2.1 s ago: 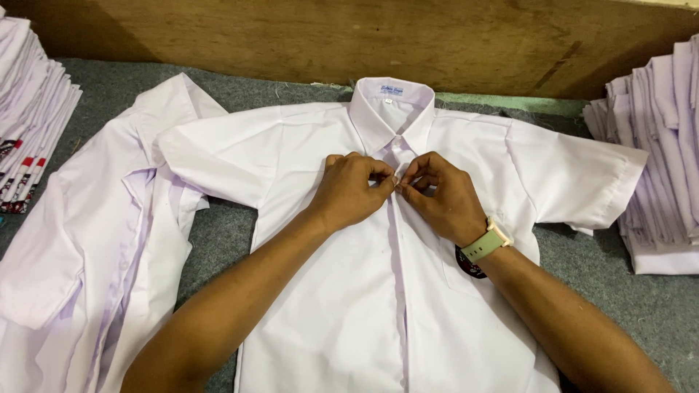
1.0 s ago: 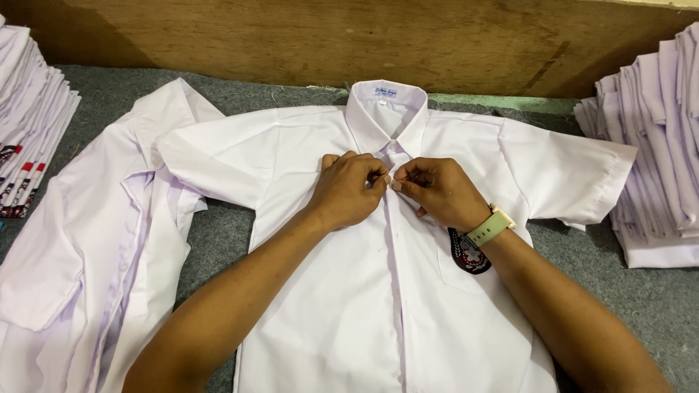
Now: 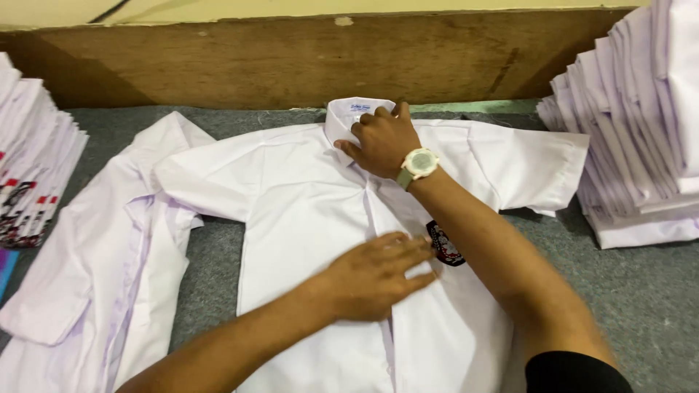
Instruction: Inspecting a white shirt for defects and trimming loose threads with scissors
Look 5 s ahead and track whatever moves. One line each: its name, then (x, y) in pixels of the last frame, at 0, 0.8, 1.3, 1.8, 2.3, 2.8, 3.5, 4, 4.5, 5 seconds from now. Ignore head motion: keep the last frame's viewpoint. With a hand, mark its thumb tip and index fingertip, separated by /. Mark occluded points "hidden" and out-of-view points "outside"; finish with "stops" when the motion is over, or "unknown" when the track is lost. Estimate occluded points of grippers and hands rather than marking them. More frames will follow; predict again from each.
left hand: (398, 287)/(436, 272) (402, 369)/(405, 358) unknown
right hand: (337, 143)/(361, 137) (335, 135)/(364, 144) (333, 134)/(362, 143) (341, 135)/(355, 135) (378, 110)/(391, 114) (393, 101)/(396, 100) (392, 99)/(396, 102) (404, 101)/(405, 107) (412, 109)/(410, 109) (412, 111)/(411, 112)

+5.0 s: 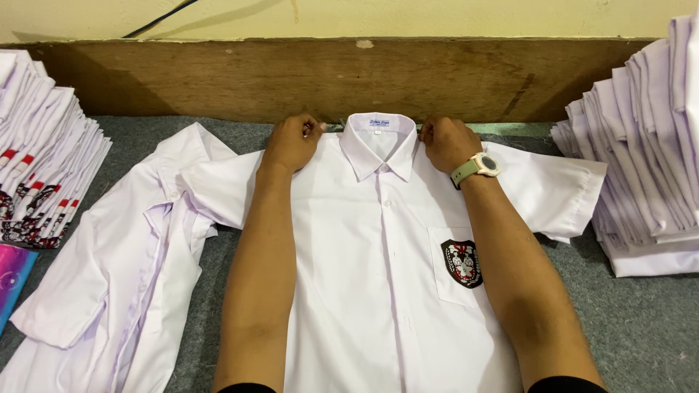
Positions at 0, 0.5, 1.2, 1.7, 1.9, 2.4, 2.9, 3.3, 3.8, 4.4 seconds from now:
left hand: (320, 127)/(320, 131) (322, 131)/(325, 132) (377, 179)/(378, 163) (378, 182)/(375, 161) (377, 181)/(373, 161) (380, 184)/(375, 156) (369, 158)/(359, 132) (321, 141)/(314, 141) (311, 129)/(312, 133) (319, 133)/(314, 135)
right hand: (425, 135)/(423, 135) (427, 137)/(424, 133) (396, 135)/(393, 131) (384, 169)/(380, 165) (387, 168)/(382, 166) (388, 164)/(385, 165) (392, 157)/(389, 147) (430, 142)/(433, 141) (438, 130)/(441, 128) (437, 133)/(442, 131)

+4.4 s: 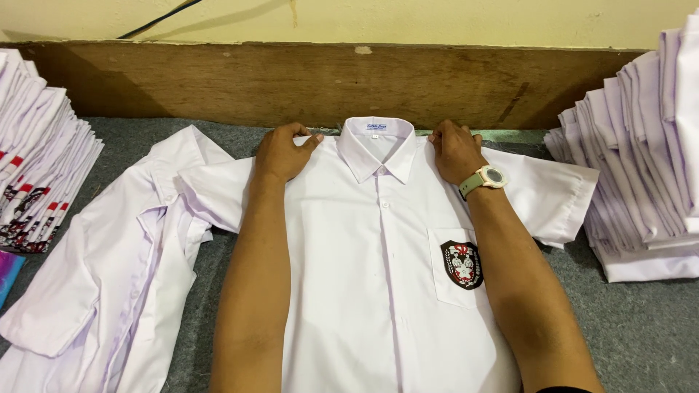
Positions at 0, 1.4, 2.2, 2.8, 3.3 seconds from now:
left hand: (316, 138)/(311, 140) (361, 153)/(367, 131) (340, 142)/(351, 108) (353, 148)/(356, 120) (349, 158)/(349, 118)
right hand: (432, 139)/(437, 137) (402, 139)/(396, 133) (381, 162)/(380, 160) (371, 171)/(366, 150) (372, 165)/(369, 159)

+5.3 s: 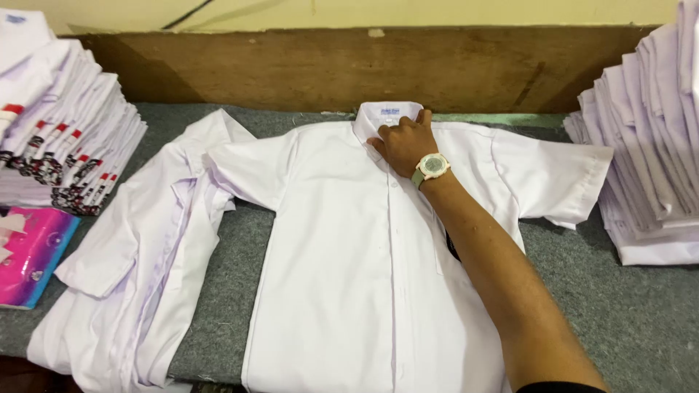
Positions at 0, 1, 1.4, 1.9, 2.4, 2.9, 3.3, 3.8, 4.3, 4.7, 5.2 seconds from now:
right hand: (375, 140)/(388, 139) (374, 133)/(377, 132) (383, 131)/(374, 124) (395, 123)/(396, 107) (477, 129)/(480, 127) (474, 115)/(476, 105) (432, 115)/(428, 112) (476, 105)/(486, 102) (423, 193)/(425, 192) (399, 223)/(410, 232) (405, 220)/(412, 232)

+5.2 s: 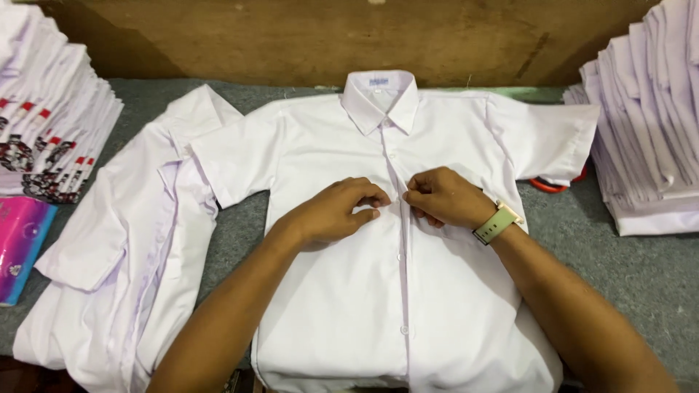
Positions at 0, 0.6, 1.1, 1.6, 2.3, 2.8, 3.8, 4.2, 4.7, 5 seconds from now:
left hand: (377, 218)/(384, 205) (342, 319)/(341, 322) (269, 372)/(266, 332) (391, 207)/(394, 195) (388, 206)/(392, 203) (387, 205)/(394, 193) (389, 203)/(390, 197) (388, 203)/(392, 200) stops

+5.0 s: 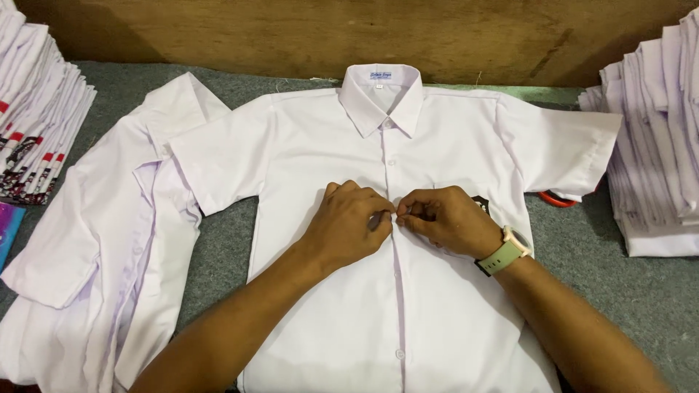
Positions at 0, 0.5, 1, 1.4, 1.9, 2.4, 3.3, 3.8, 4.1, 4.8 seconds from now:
left hand: (388, 217)/(390, 216) (390, 217)/(394, 200) (388, 219)/(387, 198) (388, 219)/(387, 199) (387, 217)/(388, 210) (386, 216)/(387, 207) (388, 216)/(390, 199) (385, 217)/(385, 198) (388, 217)/(381, 194) (389, 217)/(382, 189)

